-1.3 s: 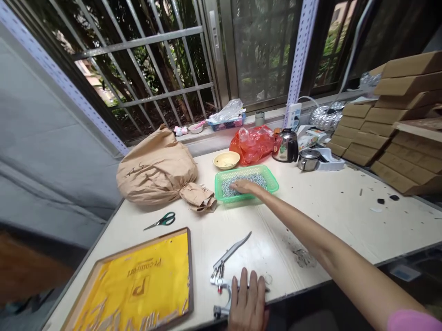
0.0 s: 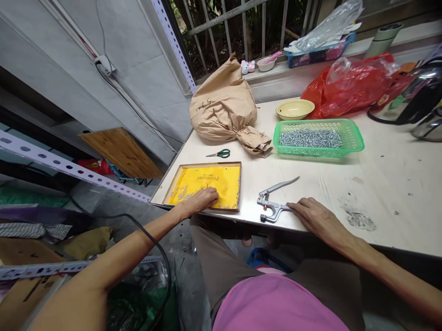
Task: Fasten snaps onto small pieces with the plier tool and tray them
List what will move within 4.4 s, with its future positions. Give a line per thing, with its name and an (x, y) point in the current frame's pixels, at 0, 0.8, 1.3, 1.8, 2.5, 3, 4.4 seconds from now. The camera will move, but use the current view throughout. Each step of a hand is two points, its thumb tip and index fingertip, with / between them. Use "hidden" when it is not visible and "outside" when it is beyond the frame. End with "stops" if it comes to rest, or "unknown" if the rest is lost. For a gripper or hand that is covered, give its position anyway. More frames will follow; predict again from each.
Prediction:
silver snap pliers: (274, 204) (271, 201) (273, 201) (272, 201) (273, 201) (273, 201) (278, 193)
left hand: (217, 201)/(216, 205) (273, 204)/(264, 210) (274, 209)/(264, 212) (273, 211)/(264, 213) (268, 212)/(263, 213) (267, 209)/(262, 213) (297, 207)/(301, 198)
right hand: (297, 212)/(287, 206) (297, 210)/(291, 208) (297, 209)/(293, 208) (297, 209)/(294, 211) (292, 212)/(283, 180) (292, 207)/(288, 193) (300, 194)/(301, 191)

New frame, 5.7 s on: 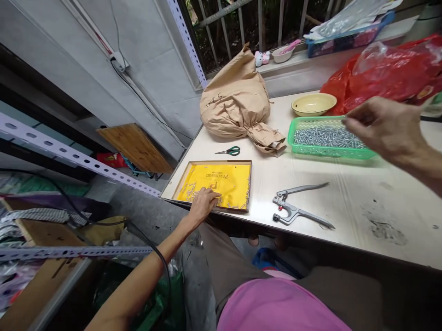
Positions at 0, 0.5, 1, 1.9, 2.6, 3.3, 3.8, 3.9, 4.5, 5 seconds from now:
silver snap pliers: (289, 207) (289, 207) (291, 203) (289, 203) (291, 205) (290, 204) (305, 203) (305, 203) (288, 195) (282, 201)
small silver metal piece: hidden hidden hidden (281, 203) (279, 210) (278, 211) hidden hidden hidden hidden
left hand: (217, 199)/(222, 197) (221, 203)/(225, 206) (221, 194)/(220, 197) (288, 204)/(279, 208) (285, 213)/(275, 216) (281, 209)/(274, 213) (305, 213)/(309, 196) (306, 211)/(305, 200) (312, 216)/(318, 205) (328, 231)/(329, 219)
right hand: (343, 119)/(345, 119) (339, 138)/(341, 128) (317, 215)/(314, 215) (316, 216)/(316, 216) (313, 218)/(313, 209) (309, 214)/(313, 203) (314, 214)/(316, 202) (315, 211)/(316, 204) (313, 204)/(318, 198) (288, 194)/(286, 193)

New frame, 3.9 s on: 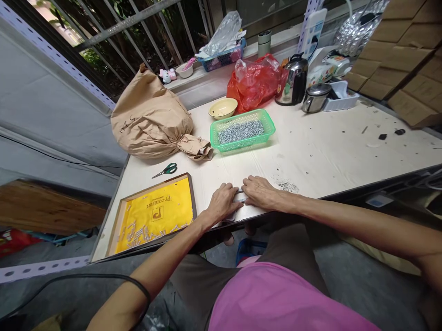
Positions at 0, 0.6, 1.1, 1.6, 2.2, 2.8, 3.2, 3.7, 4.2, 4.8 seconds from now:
silver snap pliers: (240, 197) (225, 197) (222, 205) (221, 205) (221, 205) (227, 196) (232, 193) stops
left hand: (241, 205)/(239, 195) (245, 207)/(247, 195) (258, 214)/(257, 203) (168, 229)/(172, 226) (169, 232)/(167, 237) (169, 224)/(169, 231) (183, 216)/(182, 216) (232, 200)/(227, 204) (231, 202)/(224, 209) (230, 205)/(223, 210)
right hand: (246, 201)/(246, 194) (243, 196)/(247, 189) (224, 196)/(224, 195) (202, 193)/(201, 194) (236, 145)/(235, 141) (245, 196)/(246, 199) (250, 191)/(249, 192) stops

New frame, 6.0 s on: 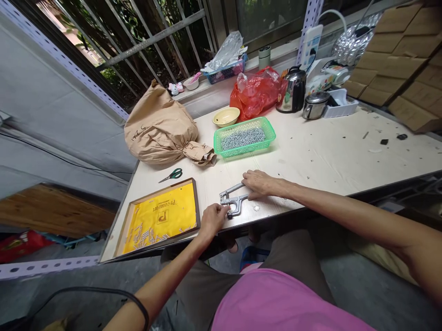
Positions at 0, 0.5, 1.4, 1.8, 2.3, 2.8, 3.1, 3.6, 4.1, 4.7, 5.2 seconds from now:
silver snap pliers: (235, 198) (244, 193) (234, 199) (233, 205) (237, 209) (238, 212) (238, 211) (236, 204) stops
small silver metal piece: hidden hidden hidden hidden hidden hidden hidden (190, 215) (225, 209) (226, 213) (227, 216)
left hand: (229, 206)/(227, 214) (246, 201)/(244, 189) (258, 210)/(257, 197) (267, 216)/(261, 201) (263, 226)/(259, 209) (145, 240)/(150, 239) (148, 239)/(151, 241) (190, 218)/(190, 218) (227, 209)/(226, 215) (232, 213)/(226, 220) (231, 217)/(227, 223)
right hand: (249, 198)/(248, 187) (251, 202)/(247, 189) (249, 188)/(250, 186) (234, 196)/(233, 195) (200, 202)/(197, 203) unknown

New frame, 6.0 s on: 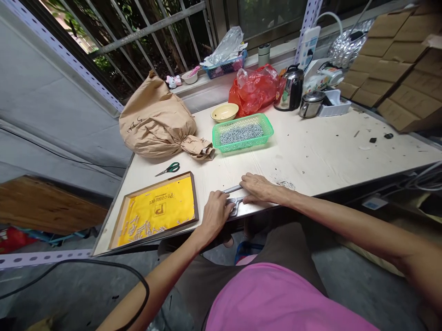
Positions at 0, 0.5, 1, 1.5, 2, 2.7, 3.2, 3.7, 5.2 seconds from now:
silver snap pliers: (234, 198) (244, 194) (243, 194) (233, 200) (228, 204) (229, 205) (229, 202) stops
small silver metal piece: hidden hidden hidden hidden hidden hidden (212, 197) (221, 206) (223, 211)
left hand: (233, 203)/(231, 198) (244, 202)/(243, 189) (243, 198)/(242, 194) (264, 214)/(261, 200) (196, 234)/(200, 229) (147, 226)/(148, 229) (215, 196)/(212, 199) (225, 204)/(220, 211) (231, 210)/(220, 216)
right hand: (244, 202)/(245, 191) (250, 200)/(248, 191) (248, 196)/(249, 193) (243, 176)/(245, 177) (220, 217)/(222, 218) (241, 143)/(242, 140) (242, 202)/(240, 200) (244, 199)/(240, 198) (244, 203)/(234, 177)

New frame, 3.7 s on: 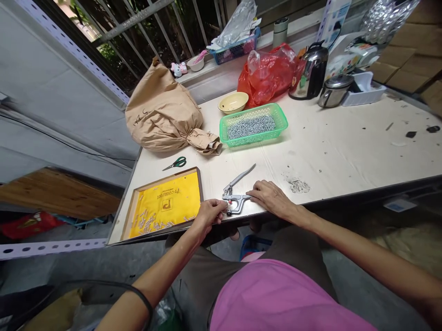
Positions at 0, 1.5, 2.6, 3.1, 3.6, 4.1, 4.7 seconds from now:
silver snap pliers: (237, 196) (237, 198) (248, 190) (236, 192) (229, 205) (224, 209) (224, 209)
left hand: (231, 202)/(226, 209) (238, 209)/(226, 214) (250, 196)/(248, 192) (253, 202)/(253, 190) (271, 220)/(269, 205) (189, 219)/(193, 218) (175, 232)/(178, 233)
right hand: (251, 198)/(248, 196) (251, 202)/(242, 174) (253, 194)/(253, 191) (253, 190)/(253, 184) (235, 196)/(234, 195) (219, 186)/(221, 188) (204, 226)/(202, 223)

